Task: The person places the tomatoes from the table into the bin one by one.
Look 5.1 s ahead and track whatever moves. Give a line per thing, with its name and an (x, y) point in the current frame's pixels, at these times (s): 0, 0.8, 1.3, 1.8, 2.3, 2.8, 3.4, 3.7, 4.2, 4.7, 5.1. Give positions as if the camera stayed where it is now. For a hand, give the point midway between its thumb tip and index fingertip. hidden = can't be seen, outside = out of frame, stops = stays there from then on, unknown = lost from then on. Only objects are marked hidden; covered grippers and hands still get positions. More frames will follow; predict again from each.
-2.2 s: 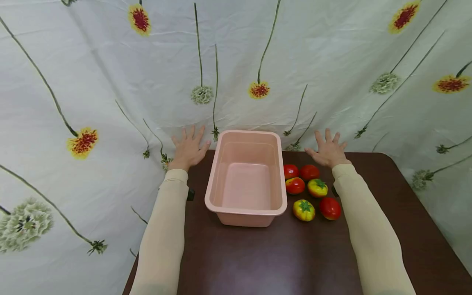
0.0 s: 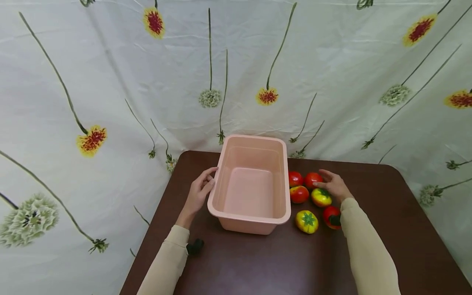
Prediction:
red and yellow tomato: (313, 180) (313, 180) (318, 166) (314, 154) (305, 143) (293, 141) (288, 147) (258, 184) stops
right hand: (306, 176) (306, 175) (309, 162) (304, 149) (293, 139) (281, 137) (271, 140) (277, 140) (286, 146) (289, 162) (288, 171)

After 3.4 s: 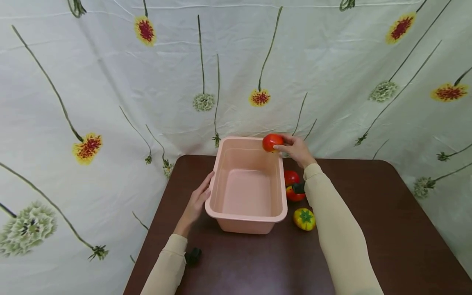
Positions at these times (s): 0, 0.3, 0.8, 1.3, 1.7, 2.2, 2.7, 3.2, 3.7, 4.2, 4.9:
red and yellow tomato: (273, 143) (237, 170) stops
red and yellow tomato: (291, 178) (291, 178) (291, 178) (291, 178) (291, 178) (290, 177) (292, 174) (294, 159) (293, 147) (284, 143) (273, 143)
right hand: (265, 141) (271, 140) (280, 145) (284, 162) (284, 171) (281, 177) (283, 173) (286, 157) (284, 146) (276, 141) (265, 142)

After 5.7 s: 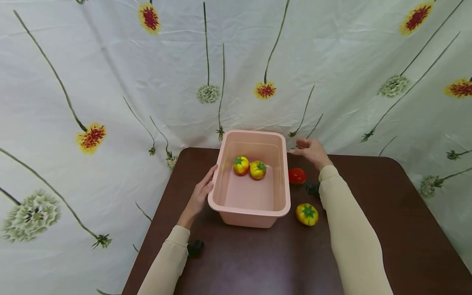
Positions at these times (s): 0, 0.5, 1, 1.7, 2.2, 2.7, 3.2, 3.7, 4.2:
red and yellow tomato: (297, 176) (297, 176) (297, 176) (297, 174) (297, 175) (299, 169) (303, 155) (305, 138) (288, 134)
right hand: (284, 145) (286, 157) (290, 170) (290, 175) (291, 174) (291, 169) (293, 154) (294, 138) (280, 132)

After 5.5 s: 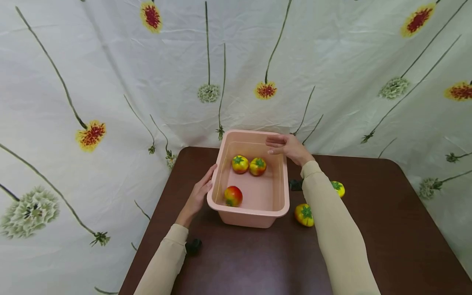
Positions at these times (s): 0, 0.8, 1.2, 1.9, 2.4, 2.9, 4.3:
red and yellow tomato: (337, 189) (337, 189) (337, 189) (337, 189) (339, 193) (339, 195) (324, 164)
right hand: (258, 144) (291, 146) (302, 154) (326, 174) (332, 186) (329, 191) (315, 159)

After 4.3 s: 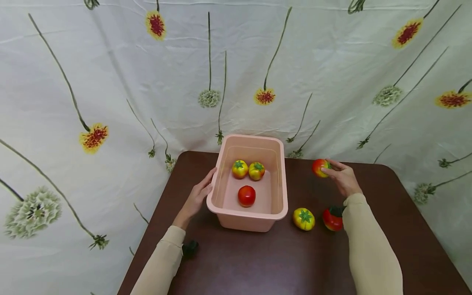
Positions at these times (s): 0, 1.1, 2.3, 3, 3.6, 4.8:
red and yellow tomato: (322, 168) (288, 150) (265, 185) stops
red and yellow tomato: (332, 220) hidden hidden hidden hidden (333, 210)
right hand: (313, 163) (279, 145) (270, 147) (289, 157) (319, 189) (327, 205)

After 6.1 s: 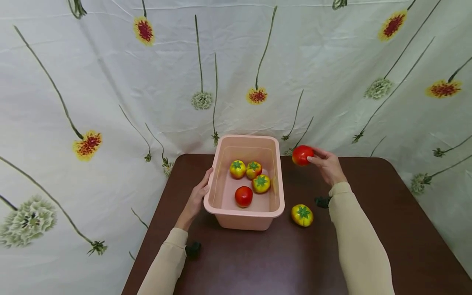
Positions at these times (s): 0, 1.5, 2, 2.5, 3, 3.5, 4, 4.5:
red and yellow tomato: (302, 156) (257, 155) (243, 181) stops
right hand: (298, 151) (254, 142) (269, 145) (285, 155) (292, 178) (295, 198) (294, 203) (294, 205)

